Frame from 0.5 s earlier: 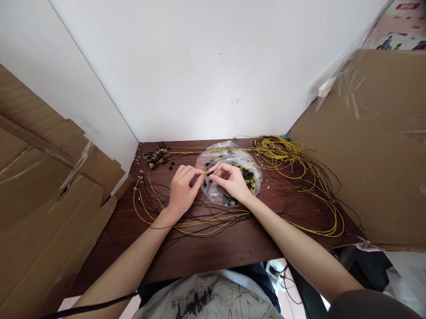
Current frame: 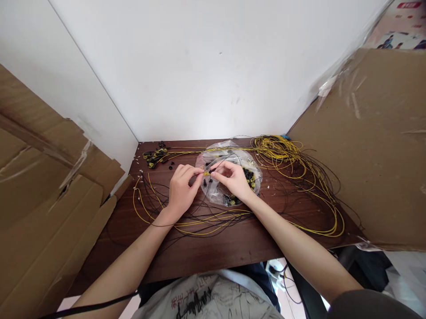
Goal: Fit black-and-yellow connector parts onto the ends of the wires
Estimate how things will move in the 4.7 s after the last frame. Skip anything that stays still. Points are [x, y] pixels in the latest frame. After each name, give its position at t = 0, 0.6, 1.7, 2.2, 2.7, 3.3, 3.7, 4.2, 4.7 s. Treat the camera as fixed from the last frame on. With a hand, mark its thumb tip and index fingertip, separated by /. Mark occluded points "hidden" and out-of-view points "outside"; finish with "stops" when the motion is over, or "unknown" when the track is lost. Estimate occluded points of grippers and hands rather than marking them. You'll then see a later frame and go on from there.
thin black wire: [162, 226] [162, 225] [166, 221] [169, 218] [172, 216] [173, 210] [175, 211] stops

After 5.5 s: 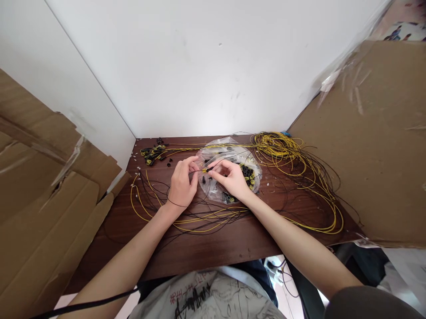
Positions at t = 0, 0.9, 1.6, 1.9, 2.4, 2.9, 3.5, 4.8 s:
thin black wire: [176, 205] [177, 205] [178, 207] [177, 205] [178, 207] [169, 212] [155, 224] [233, 171]
left hand: [196, 172]/[200, 159] [197, 174]/[202, 161] [201, 175]/[206, 165] [197, 173]/[203, 162] [201, 174]/[205, 164] [201, 172]/[203, 172] stops

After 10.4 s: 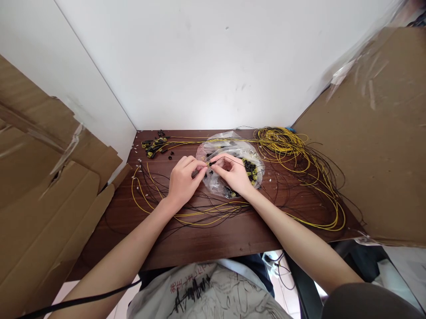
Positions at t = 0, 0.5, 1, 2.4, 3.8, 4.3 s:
thin black wire: [233, 160] [235, 159] [238, 184] [232, 183] [227, 185] [241, 183]

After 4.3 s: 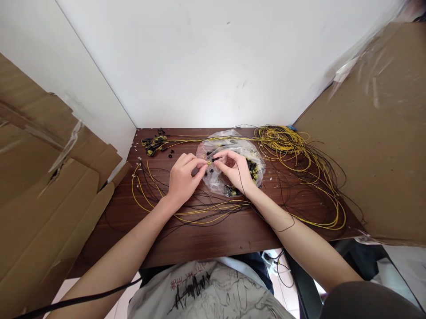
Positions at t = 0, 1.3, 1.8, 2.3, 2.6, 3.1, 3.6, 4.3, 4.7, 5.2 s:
thin black wire: [241, 182] [229, 185] [228, 188] [224, 189] [226, 189] [224, 189] stops

